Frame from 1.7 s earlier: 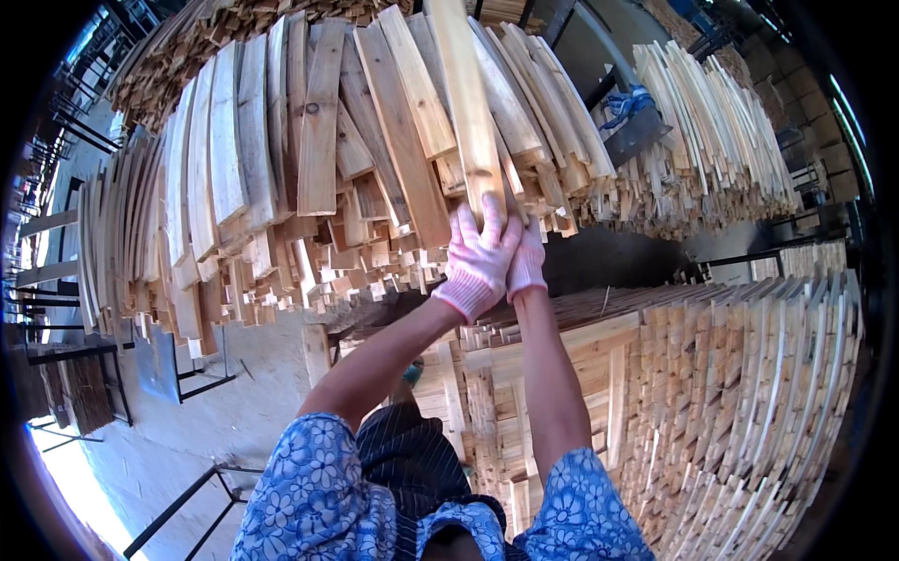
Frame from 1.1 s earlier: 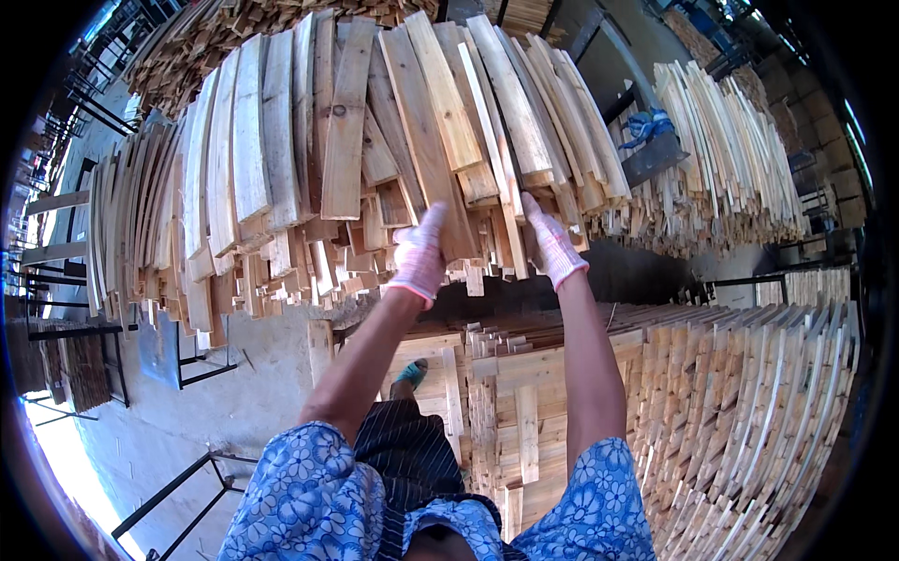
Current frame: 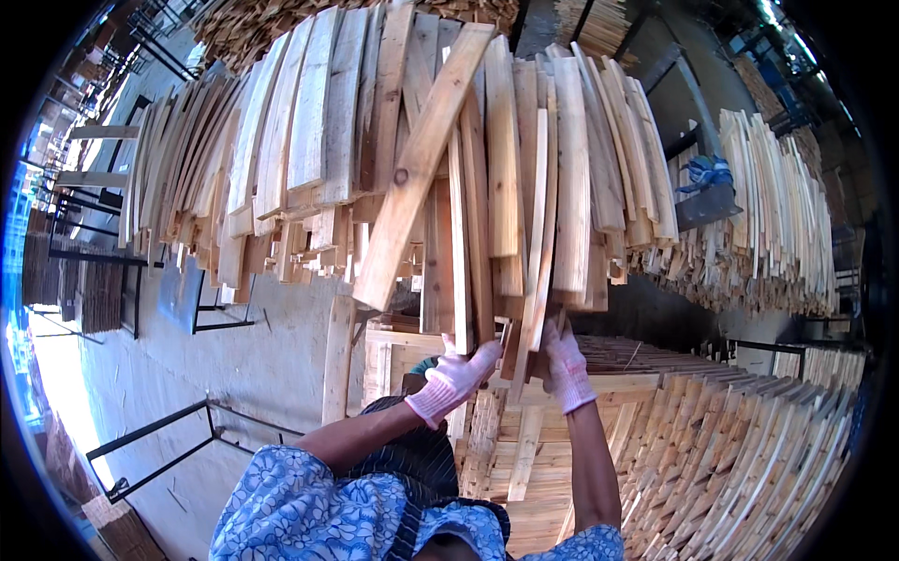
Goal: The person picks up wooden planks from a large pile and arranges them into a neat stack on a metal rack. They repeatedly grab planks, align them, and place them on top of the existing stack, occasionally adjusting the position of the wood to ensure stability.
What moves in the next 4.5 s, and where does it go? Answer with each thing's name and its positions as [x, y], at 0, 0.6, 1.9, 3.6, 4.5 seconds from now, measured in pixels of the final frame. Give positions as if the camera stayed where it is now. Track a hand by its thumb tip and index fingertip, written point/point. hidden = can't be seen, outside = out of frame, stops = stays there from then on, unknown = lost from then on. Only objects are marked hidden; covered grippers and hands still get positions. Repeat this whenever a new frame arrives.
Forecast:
bundle of wooden planks: [513, 217] [526, 217] [510, 220] [490, 301] [475, 298]
wide plank with a dark knot: [416, 161] [418, 161] [421, 197] [410, 267] [397, 251]
light wooden plank: [538, 231] [542, 241] [511, 242] hidden hidden
left hand: [493, 355]/[474, 337] [472, 396]/[473, 391] [433, 271]/[434, 260] [376, 277]/[396, 275] [416, 312]/[430, 298]
right hand: [536, 329]/[555, 307] [592, 321]/[569, 301] [574, 261]/[547, 257] [564, 350]/[541, 326] [554, 324]/[517, 307]

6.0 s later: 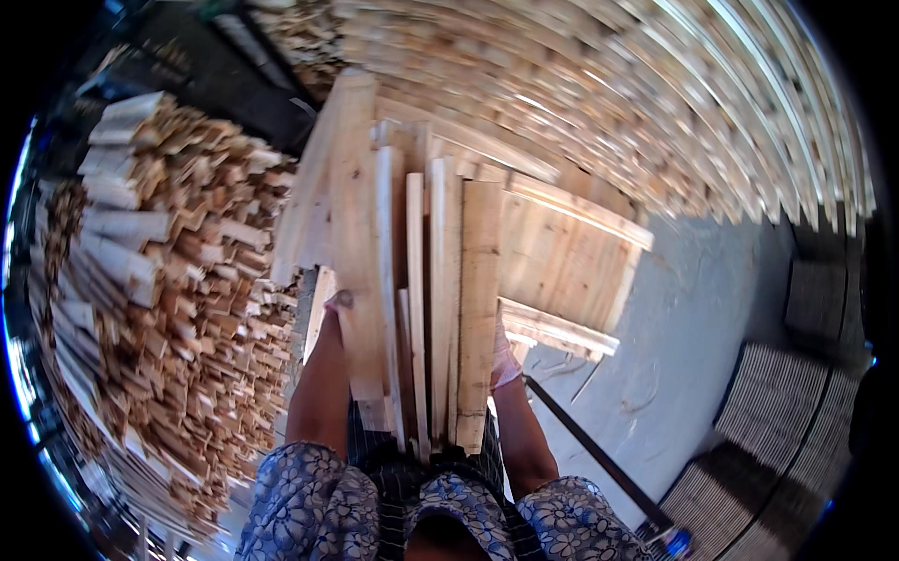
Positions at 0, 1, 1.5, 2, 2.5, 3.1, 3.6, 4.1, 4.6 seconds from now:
bundle of wooden planks: [428, 295] [549, 272] [563, 253] stops
wide plank with a dark knot: [358, 245] [348, 165] [339, 156] [338, 165] stops
long pale plank: [305, 182] [305, 182] [315, 153] [326, 153] [335, 143] [329, 159] [322, 172] [321, 170] [327, 161]
whitish plank: hidden hidden [588, 367] [430, 214] [426, 189] [429, 201] [410, 190] [418, 200] [354, 173]
tan speckled plank: hidden hidden [574, 324] [405, 180] [393, 169] stops
left hand: [349, 249]/[377, 246] [444, 245]/[424, 204] [336, 215]/[328, 185] [325, 160]/[326, 155] [337, 154]/[325, 153] [319, 202]/[303, 191] stops
right hand: [502, 301]/[463, 301] [601, 316]/[619, 300] [593, 334]/[605, 327] [422, 188]/[464, 186] [421, 184]/[464, 167] [428, 197]/[469, 166] [408, 195]/[446, 161] [411, 195]/[450, 162] [354, 163]/[388, 142]

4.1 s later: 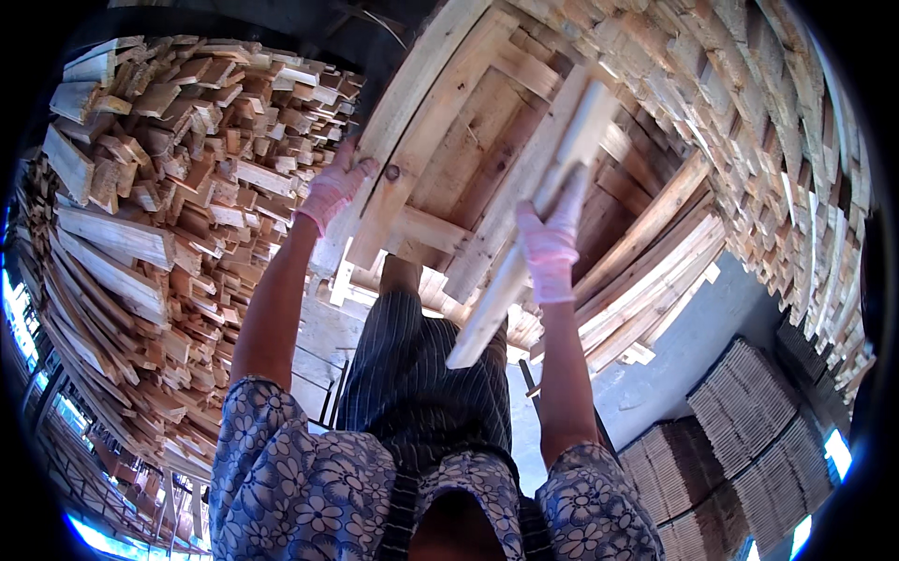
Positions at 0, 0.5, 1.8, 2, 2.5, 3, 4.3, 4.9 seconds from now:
long pale plank: [386, 119] [396, 109] [410, 100] [397, 120] stops
whitish plank: [541, 224] [450, 152] stops
thin wooden strip: hidden hidden [555, 241] [675, 363] hidden hidden hidden hidden
reddish knotty plank: [646, 224] [646, 224] [646, 224] [646, 224] [611, 223] [536, 193] stops
pinkish plank: hidden hidden hidden hidden [633, 262] [626, 284] [576, 249] [553, 185]
orange-tinted plank: hidden hidden hidden hidden hidden hidden [633, 264] [647, 314]
left hand: [373, 162]/[356, 138] [380, 165]/[361, 136] [411, 173]/[392, 130] [563, 270]/[545, 217] [567, 280]/[550, 260] [546, 269]/[560, 230] [594, 262]/[587, 232] [549, 224]/[558, 181]
right hand: [521, 197]/[577, 164] [441, 124]/[491, 100] [545, 253]/[573, 226] [663, 353]/[683, 349] [599, 281]/[640, 280] [608, 297]/[648, 292] [577, 301]/[628, 295] [613, 334]/[656, 325]

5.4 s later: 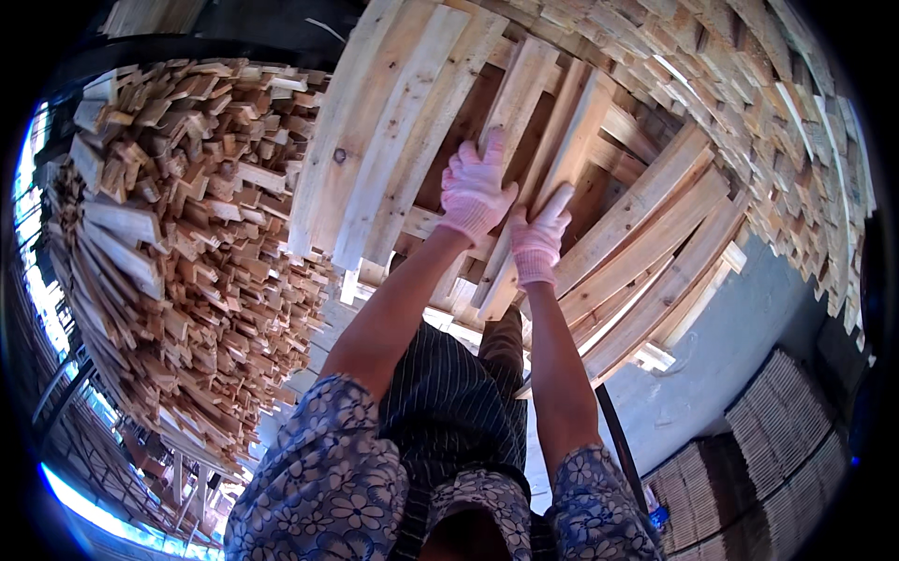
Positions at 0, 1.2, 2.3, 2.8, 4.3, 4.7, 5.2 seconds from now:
long pale plank: [330, 115] [330, 115] [322, 135] [319, 115] [319, 115] [319, 115] [340, 118]
tan speckled plank: [428, 133] [409, 135] stops
reddish knotty plank: hidden [446, 124] hidden [440, 147] stops
pinkish plank: [499, 140] [481, 162] [458, 156] [474, 157] stops
left hand: [502, 184]/[486, 131] [436, 189]/[417, 156] [315, 153]/[312, 147] [534, 231]/[525, 191] [525, 229]/[510, 181] [426, 188]/[403, 155] [300, 220]/[285, 214]
right hand: [515, 211]/[567, 192] [606, 254]/[656, 247] [430, 172]/[493, 151] [597, 315]/[636, 311] [567, 243]/[613, 227] [562, 206]/[597, 193] [503, 179]/[553, 160]

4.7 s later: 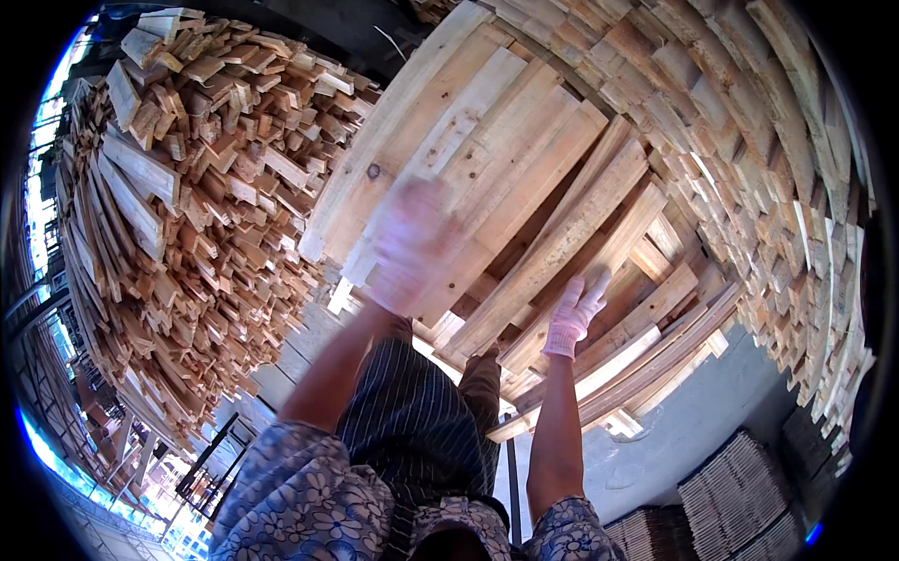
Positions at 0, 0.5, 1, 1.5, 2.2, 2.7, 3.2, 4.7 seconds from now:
long pale plank: [377, 126] [391, 129] [393, 128] [385, 133] [397, 118] [365, 137] [396, 116] [404, 124]
left hand: [463, 227]/[450, 189] [324, 217]/[309, 205] [331, 222]/[319, 219] [362, 143]/[348, 134] [367, 174]/[349, 149] [360, 167]/[354, 131] [378, 165]/[378, 122] [387, 160]/[372, 115]
right hand: [577, 275]/[611, 271] [532, 237]/[582, 231] [589, 277]/[617, 265] [556, 226]/[589, 210] [532, 228]/[565, 211] [534, 227]/[566, 210] [532, 228]/[564, 211] [593, 267]/[618, 266]

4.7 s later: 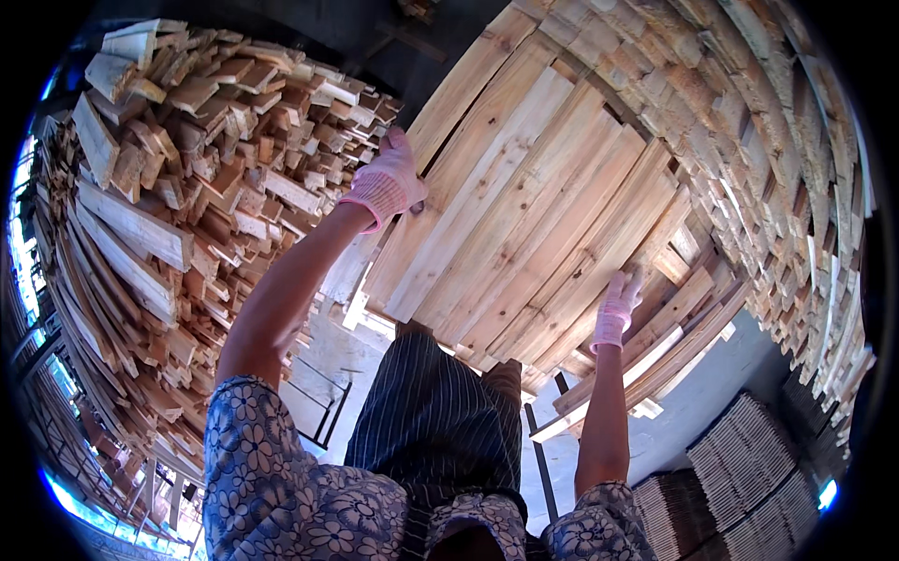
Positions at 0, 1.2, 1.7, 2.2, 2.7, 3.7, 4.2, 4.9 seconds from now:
bundle of wooden planks: [667, 344] [667, 344] [667, 344] [667, 344] [667, 344] [667, 344] [688, 359] [665, 366]
long pale plank: [426, 140] [414, 137] [401, 152] [395, 156] [396, 168] [413, 148] [448, 146] [448, 146]
narrow yellowish plank: hidden hidden hidden hidden hidden hidden [621, 376] [632, 353]
left hand: [415, 184]/[391, 133] [441, 180]/[421, 136] [360, 291]/[369, 289] [376, 309]/[367, 294] [383, 259]/[378, 268] [395, 152]/[373, 137] [506, 257]/[521, 225] [631, 370]/[622, 343]
right hand: [620, 273]/[640, 267] [480, 73]/[508, 38] [492, 80]/[519, 45] [505, 70]/[530, 38] [426, 127]/[426, 105] [607, 268]/[620, 263] [660, 337]/[688, 339] [665, 358]/[671, 363]

